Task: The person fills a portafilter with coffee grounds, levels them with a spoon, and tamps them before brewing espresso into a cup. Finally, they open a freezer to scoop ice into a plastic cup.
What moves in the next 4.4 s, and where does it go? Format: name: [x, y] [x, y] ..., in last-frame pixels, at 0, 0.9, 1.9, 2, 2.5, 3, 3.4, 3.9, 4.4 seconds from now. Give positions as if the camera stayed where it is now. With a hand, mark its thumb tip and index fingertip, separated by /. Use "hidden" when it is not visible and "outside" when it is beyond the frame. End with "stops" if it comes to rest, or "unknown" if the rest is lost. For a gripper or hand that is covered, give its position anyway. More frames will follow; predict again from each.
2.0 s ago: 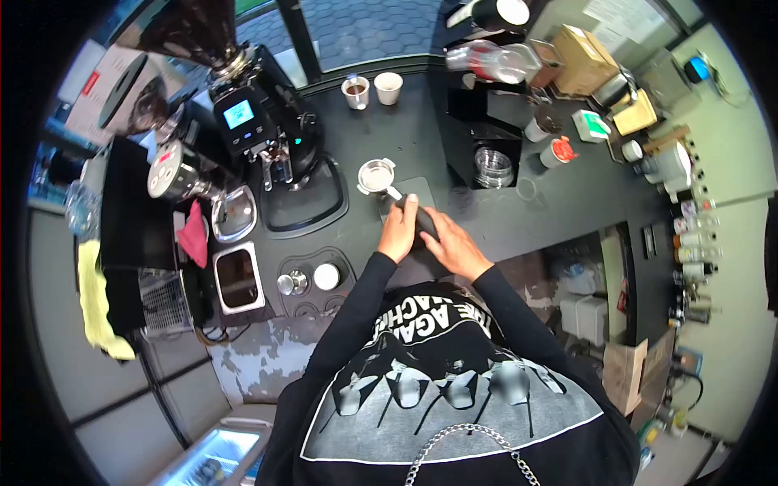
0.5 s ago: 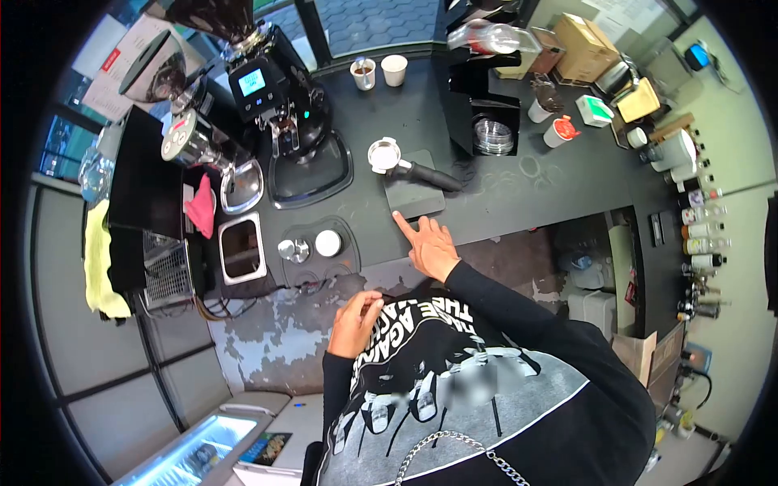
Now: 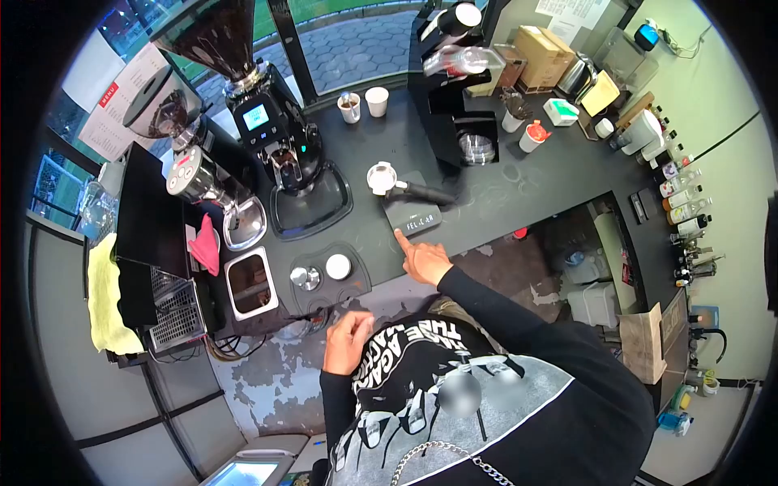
metal portafilter with black handle: [402, 187] [402, 187] [371, 200] [332, 199] [289, 179] stops
left hand: [369, 321]/[367, 321] [396, 267]/[381, 251] [293, 310]/[289, 296] [278, 308]/[278, 295] [266, 306]/[270, 296] [262, 303]/[266, 293] [300, 266]/[302, 255] [290, 274]/[294, 263] [237, 195]/[237, 191]
right hand: [407, 266]/[400, 230] [450, 264]/[422, 276] [377, 215]/[387, 215] [342, 218]/[356, 218] [288, 200]/[304, 198] [284, 201]/[300, 205] stops

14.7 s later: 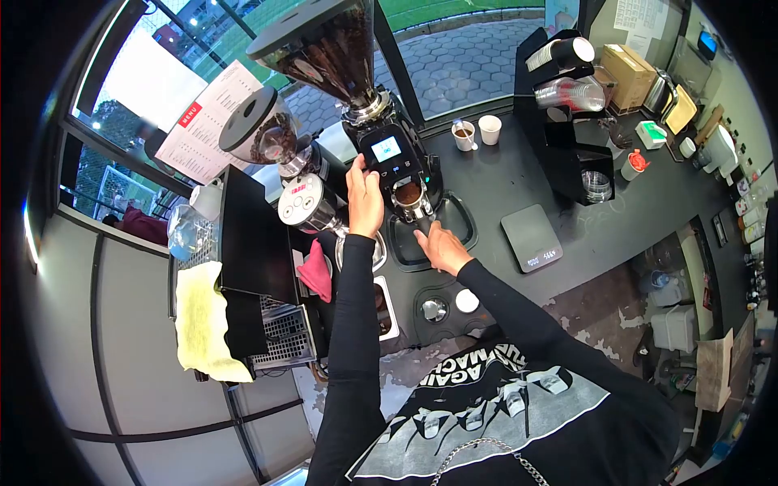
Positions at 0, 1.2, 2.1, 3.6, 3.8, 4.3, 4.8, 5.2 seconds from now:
metal portafilter with black handle: [418, 213] [421, 218] [518, 222] [528, 220] [527, 221] [511, 236] [511, 244] [521, 258]
left hand: [370, 173]/[361, 158] [364, 179]/[363, 161] [469, 307]/[478, 289] [547, 277]/[530, 254] [528, 287]/[517, 263] [345, 311]/[385, 315] [162, 288]/[189, 293] [186, 374]/[238, 386]
right hand: [417, 234]/[434, 237] [421, 248]/[437, 246] [528, 239]/[530, 226] [546, 229]/[539, 209] [535, 233]/[539, 222] [516, 250]/[524, 240] [513, 263]/[525, 254] [525, 274]/[535, 265]

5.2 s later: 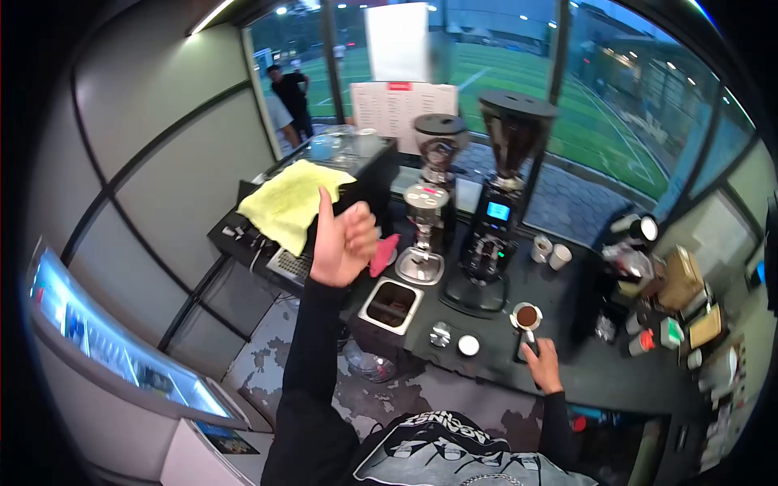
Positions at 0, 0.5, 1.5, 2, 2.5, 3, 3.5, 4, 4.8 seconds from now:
metal portafilter with black handle: [529, 334] [521, 318] [484, 267] [484, 268] [482, 272] [491, 283] [543, 320] stops
left hand: [321, 187]/[348, 224] [482, 444]/[475, 462] [421, 298]/[430, 323] [433, 293]/[439, 321] [427, 297]/[439, 326] [407, 298]/[429, 332] [448, 300]/[468, 339] [523, 338]/[534, 363] [554, 364]/[551, 372]
right hand: [524, 347]/[533, 348] [517, 334]/[520, 336] [475, 273]/[478, 287] [475, 274]/[478, 288] [475, 279]/[478, 290] [487, 290]/[496, 294] [542, 331]/[547, 330] [547, 333]/[548, 328] [555, 337]/[557, 326]

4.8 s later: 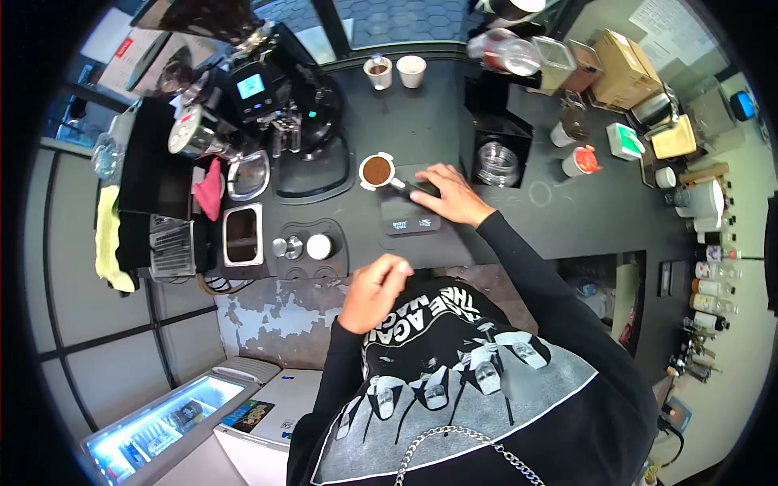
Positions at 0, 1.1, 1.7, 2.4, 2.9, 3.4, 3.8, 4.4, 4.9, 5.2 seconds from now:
metal portafilter with black handle: [397, 183] [278, 149] [280, 148] [282, 148] [283, 151] [285, 154] [304, 178] [403, 186] stops
left hand: [400, 266]/[405, 273] [228, 126]/[221, 111] [248, 103]/[240, 88] [249, 105]/[241, 87] [227, 120]/[240, 103] [238, 144]/[257, 128] [245, 188]/[254, 162] [314, 297]/[339, 252] [333, 322]/[350, 270] [351, 310]/[370, 254]
right hand: [417, 199]/[421, 176] [278, 164]/[296, 167] [279, 164]/[299, 166] [280, 164]/[299, 167] [282, 167]/[300, 168] [283, 167]/[303, 167] [306, 196]/[329, 196] [410, 200]/[426, 197] [414, 187]/[413, 178] [430, 176]/[421, 159]

